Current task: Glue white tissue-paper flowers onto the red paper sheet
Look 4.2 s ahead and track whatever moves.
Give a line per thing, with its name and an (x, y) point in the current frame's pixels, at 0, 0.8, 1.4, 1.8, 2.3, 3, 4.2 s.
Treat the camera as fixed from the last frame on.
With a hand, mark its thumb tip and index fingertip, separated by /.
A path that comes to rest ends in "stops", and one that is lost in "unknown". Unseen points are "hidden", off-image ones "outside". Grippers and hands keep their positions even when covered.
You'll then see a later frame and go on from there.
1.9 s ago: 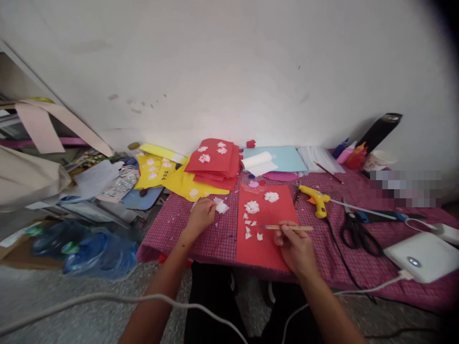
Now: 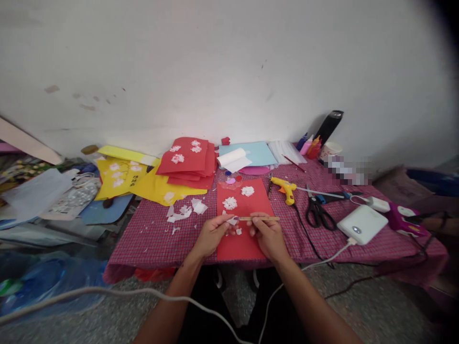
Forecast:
left hand: (231, 224)/(235, 216) (232, 223)/(233, 220) (233, 224)/(235, 221) (236, 226)/(238, 224) (235, 226)/(239, 225) (235, 227)/(240, 228) (225, 220)/(229, 216)
right hand: (254, 219)/(252, 217) (253, 220)/(250, 218) (251, 220)/(248, 219) (249, 221)/(245, 228) (248, 222)/(246, 227) (247, 223)/(244, 231) (257, 217)/(255, 216)

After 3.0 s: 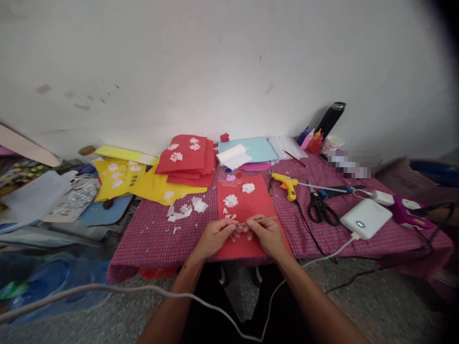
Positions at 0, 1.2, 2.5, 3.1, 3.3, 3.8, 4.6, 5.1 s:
thin wooden-handled craft tool: (256, 221) (265, 216) (263, 217) (264, 217) (262, 217) (261, 220) stops
small white tissue-paper piece: hidden hidden hidden (195, 201) (195, 202) (227, 219) (230, 219) (232, 220)
left hand: (236, 225)/(241, 226) (226, 218)/(229, 214) (198, 212)/(202, 208) (195, 208)/(198, 208) (193, 206)/(195, 206) (229, 222)/(226, 219) (233, 224)/(231, 221) (235, 224)/(234, 221)
right hand: (248, 221)/(245, 229) (259, 214)/(256, 213) (256, 217)/(254, 216) (256, 217)/(254, 216) (256, 217)/(253, 216) (254, 221)/(250, 219) stops

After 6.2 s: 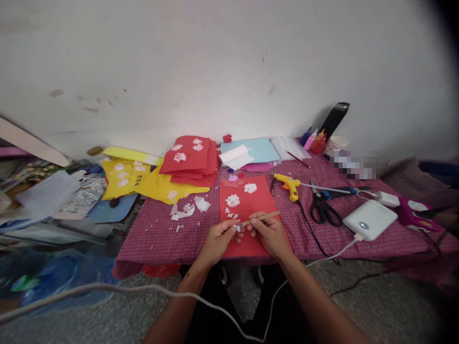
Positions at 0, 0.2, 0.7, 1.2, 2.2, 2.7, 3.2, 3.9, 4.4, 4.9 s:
left hand: (237, 227)/(241, 222) (235, 225)/(238, 221) (236, 228)/(235, 221) (234, 224)/(230, 227) (235, 225)/(233, 222) (235, 224)/(231, 227) (230, 223)/(227, 223) stops
right hand: (252, 220)/(250, 219) (251, 220)/(250, 218) (251, 220)/(249, 219) (250, 221)/(248, 220) (251, 220)/(249, 219) (251, 220)/(247, 224) (251, 220)/(247, 222) (250, 221)/(247, 225) stops

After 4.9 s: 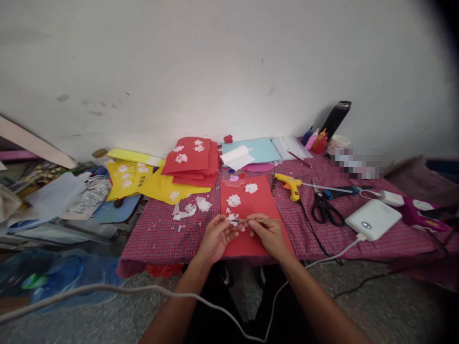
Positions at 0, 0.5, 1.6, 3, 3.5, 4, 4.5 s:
small white tissue-paper piece: (232, 220) (232, 220) (237, 219) (239, 221) (240, 223) (241, 225) (244, 228)
left hand: (231, 221)/(227, 222) (233, 223)/(228, 222) (237, 220)/(232, 221) (237, 221)/(235, 222) (238, 224)/(238, 220) (239, 225)/(240, 223) (242, 228)/(243, 228)
right hand: (250, 221)/(246, 227) (250, 221)/(246, 225) (257, 218)/(254, 217) (260, 217)/(258, 215) (260, 218)/(259, 217) (257, 218)/(254, 217) (256, 221)/(255, 221)

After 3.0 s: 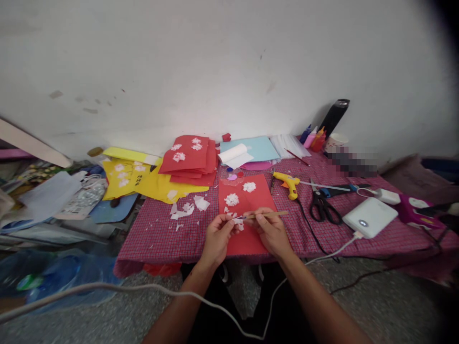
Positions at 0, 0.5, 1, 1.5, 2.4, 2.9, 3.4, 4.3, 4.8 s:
thin wooden-handled craft tool: (265, 216) (264, 216) (261, 216) (264, 219) (255, 224) (262, 217) (264, 216) (263, 216) (261, 218)
small white tissue-paper piece: (237, 220) (238, 221) (239, 224) (242, 227) (236, 234) (242, 222) (239, 220) stops
small white tissue-paper piece: hidden hidden hidden hidden hidden hidden hidden (203, 202) (219, 214)
left hand: (236, 220)/(233, 221) (236, 223)/(236, 219) (237, 225)/(238, 222) (240, 227)/(242, 227) (235, 236)/(235, 237) (228, 220)/(230, 219) (216, 214)/(220, 211) (203, 205)/(206, 207) (222, 214)/(219, 215)
right hand: (259, 215)/(256, 214) (258, 217)/(257, 216) (255, 217)/(253, 215) (254, 220)/(253, 220) (250, 226)/(246, 227) (257, 215)/(254, 216) (258, 215)/(256, 215) (258, 216)/(255, 215) (255, 219)/(250, 216)

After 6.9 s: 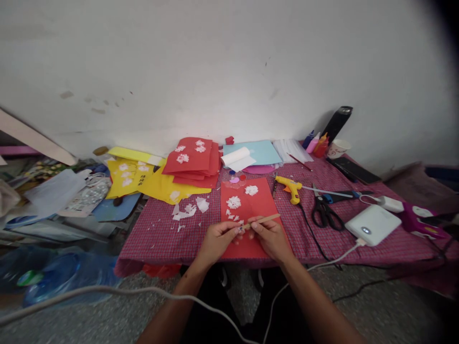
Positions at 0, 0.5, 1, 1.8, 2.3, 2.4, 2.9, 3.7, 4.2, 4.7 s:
small white tissue-paper piece: (241, 228) (243, 233) (244, 236) (242, 236) (224, 217) (231, 215) (237, 224) stops
left hand: (240, 229)/(243, 227) (243, 235)/(246, 233) (243, 238)/(248, 238) (241, 240)/(247, 239) (220, 216)/(223, 212) (228, 216)/(232, 213) (202, 211)/(205, 207) (203, 209)/(205, 212) (200, 207)/(201, 210) (200, 207)/(197, 212)
right hand: (252, 224)/(248, 221) (254, 227)/(252, 226) (252, 229)/(251, 231) (250, 229)/(249, 232) (259, 218)/(259, 220) stops

